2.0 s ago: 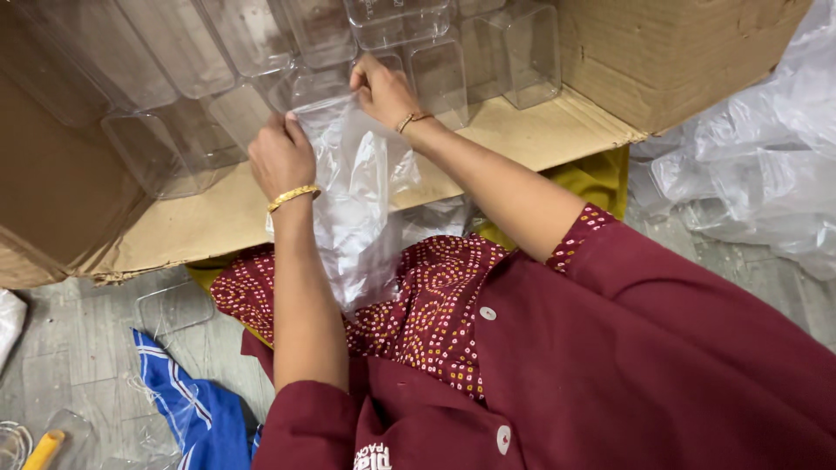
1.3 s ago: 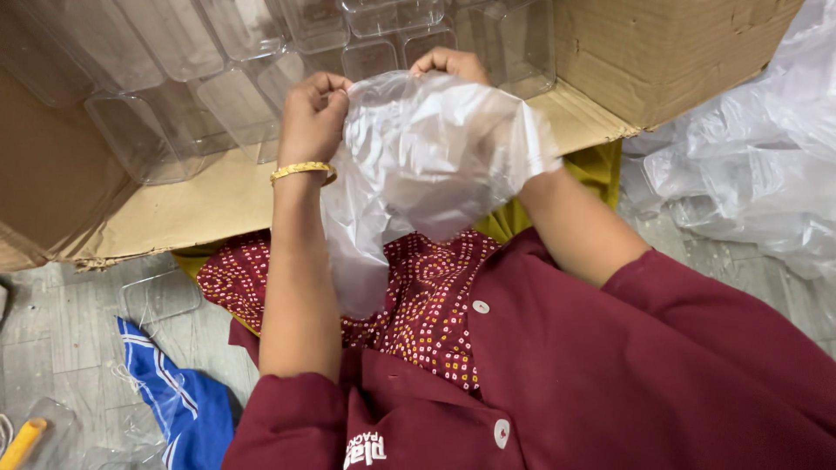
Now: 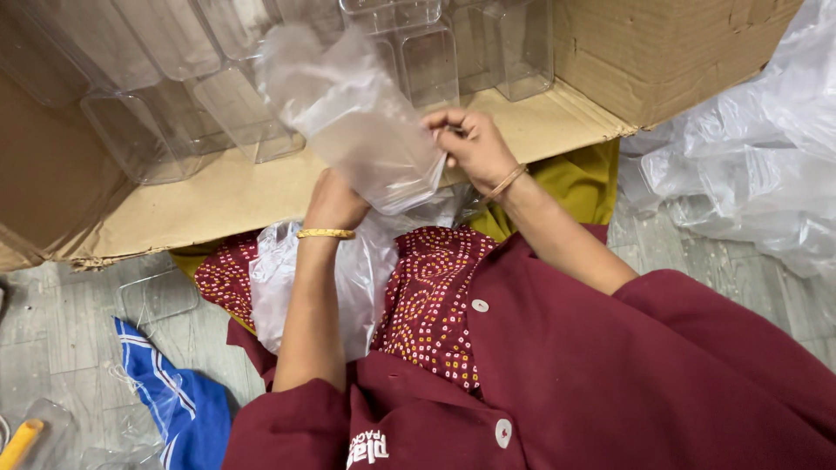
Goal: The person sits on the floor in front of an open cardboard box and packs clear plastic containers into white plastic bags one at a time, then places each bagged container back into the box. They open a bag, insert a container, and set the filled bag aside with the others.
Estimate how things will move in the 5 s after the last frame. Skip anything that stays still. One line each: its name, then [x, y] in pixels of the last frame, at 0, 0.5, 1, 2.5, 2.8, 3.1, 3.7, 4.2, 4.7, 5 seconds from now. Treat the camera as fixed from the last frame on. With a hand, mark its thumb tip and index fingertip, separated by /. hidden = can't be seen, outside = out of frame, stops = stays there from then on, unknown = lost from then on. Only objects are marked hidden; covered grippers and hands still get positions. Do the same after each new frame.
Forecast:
bunch of white plastic bags: [320, 281] [320, 281] [320, 281] [327, 220] [322, 217] [317, 205] [367, 195] [347, 130] [334, 202] [344, 197]
translucent plastic bag: [353, 117] [376, 131] [434, 132] hidden hidden hidden hidden hidden hidden hidden
clear plastic container: [376, 146] [392, 141] [448, 139] hidden hidden hidden hidden hidden hidden hidden
translucent plastic bag: hidden hidden hidden [420, 213] [422, 208] [413, 205] [467, 94] [468, 52] [485, 165] [497, 166]
clear plastic container: [391, 12] [391, 12] [391, 12] [391, 12] [391, 12] [391, 12] [391, 12] [442, 22] [454, 129] [457, 123]
left hand: [380, 180]/[375, 163] [449, 183]/[448, 153] [491, 169]/[496, 137] [411, 119]/[425, 119] [382, 102]/[388, 123] [383, 79]/[392, 100] [394, 47]/[377, 56] outside [405, 87]/[402, 66] [414, 74]/[426, 74]
right hand: [438, 137]/[425, 127] [472, 117]/[473, 91] [497, 173]/[546, 92] [463, 128]/[468, 126] [474, 116]/[470, 126] [463, 83]/[448, 66] [471, 11]/[460, 26] outside [484, 90]/[481, 72] [495, 83]/[484, 67]

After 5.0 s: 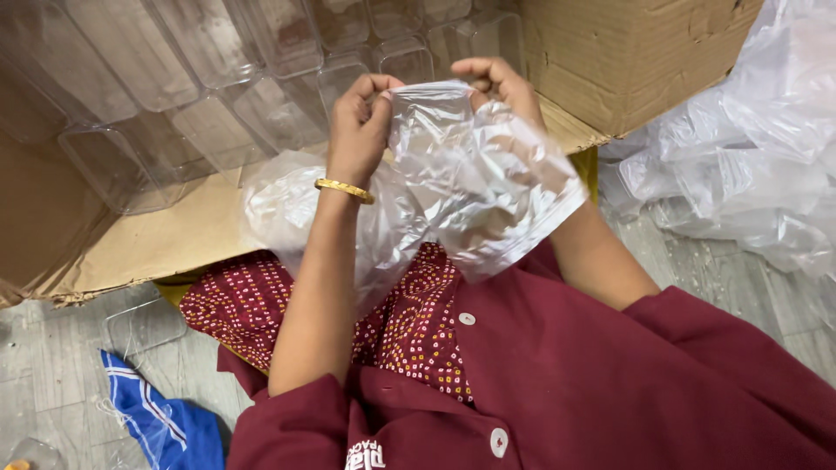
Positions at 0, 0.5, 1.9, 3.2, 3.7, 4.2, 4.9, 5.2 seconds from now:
bunch of white plastic bags: [313, 222] [344, 236] [349, 229] [307, 238] [297, 237] [299, 237] [342, 235] [292, 202]
translucent plastic bag: [477, 176] [440, 107] [502, 200] hidden hidden hidden hidden hidden
clear plastic container: [434, 137] [427, 139] [516, 194] hidden hidden hidden hidden hidden
translucent plastic bag: hidden hidden hidden [398, 206] [402, 200] [399, 210] [406, 162] [415, 127]
left hand: [388, 91]/[401, 90] [388, 125]/[398, 127] [448, 133]/[449, 129] [389, 111]/[378, 84] [387, 125]/[372, 92] [387, 124]/[395, 117] [384, 87]/[373, 103] [371, 73]/[372, 55]
right hand: [469, 95]/[458, 80] [461, 94]/[462, 115] [597, 134]/[565, 134] [419, 137]/[422, 130] [423, 122]/[423, 118] [415, 132]/[408, 128] [462, 64]/[463, 68] [423, 31]/[413, 13]

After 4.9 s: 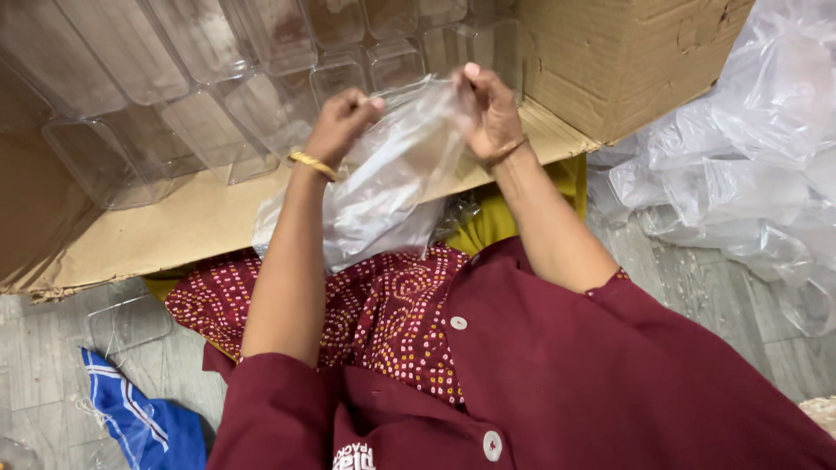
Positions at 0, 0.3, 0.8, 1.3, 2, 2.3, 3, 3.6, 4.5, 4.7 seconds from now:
bunch of white plastic bags: [333, 235] [284, 203] [289, 224] [335, 224] [323, 236] [329, 228] [307, 223] [296, 219] [276, 206] [287, 205]
translucent plastic bag: [398, 163] [409, 129] [401, 151] [401, 97] [358, 143] [705, 101] hidden hidden hidden hidden
clear plastic container: [397, 65] [397, 65] [404, 104] [417, 132] [368, 154] [713, 102] hidden hidden hidden hidden
translucent plastic bag: hidden hidden hidden hidden hidden hidden [373, 195] [382, 193] [364, 136] [375, 132]
clear plastic container: [338, 78] [338, 78] [338, 78] [338, 78] [338, 78] [338, 78] [338, 78] [338, 78] [349, 86] [366, 104]
left hand: [378, 88]/[367, 104] [365, 74]/[367, 56] [367, 78]/[371, 80] [390, 124]/[394, 123] [404, 156]/[394, 144] [384, 136]/[381, 125] [358, 127]/[362, 113] [376, 132]/[372, 113] [323, 76]/[316, 77] [331, 59]/[324, 64]
right hand: [456, 68]/[457, 72] [418, 34]/[409, 16] [430, 70]/[423, 64] [416, 98]/[418, 101] [405, 177]/[419, 112] [740, 127]/[740, 116] [400, 136]/[392, 120] [405, 140]/[400, 136] [376, 64]/[356, 37] [400, 60]/[385, 49]

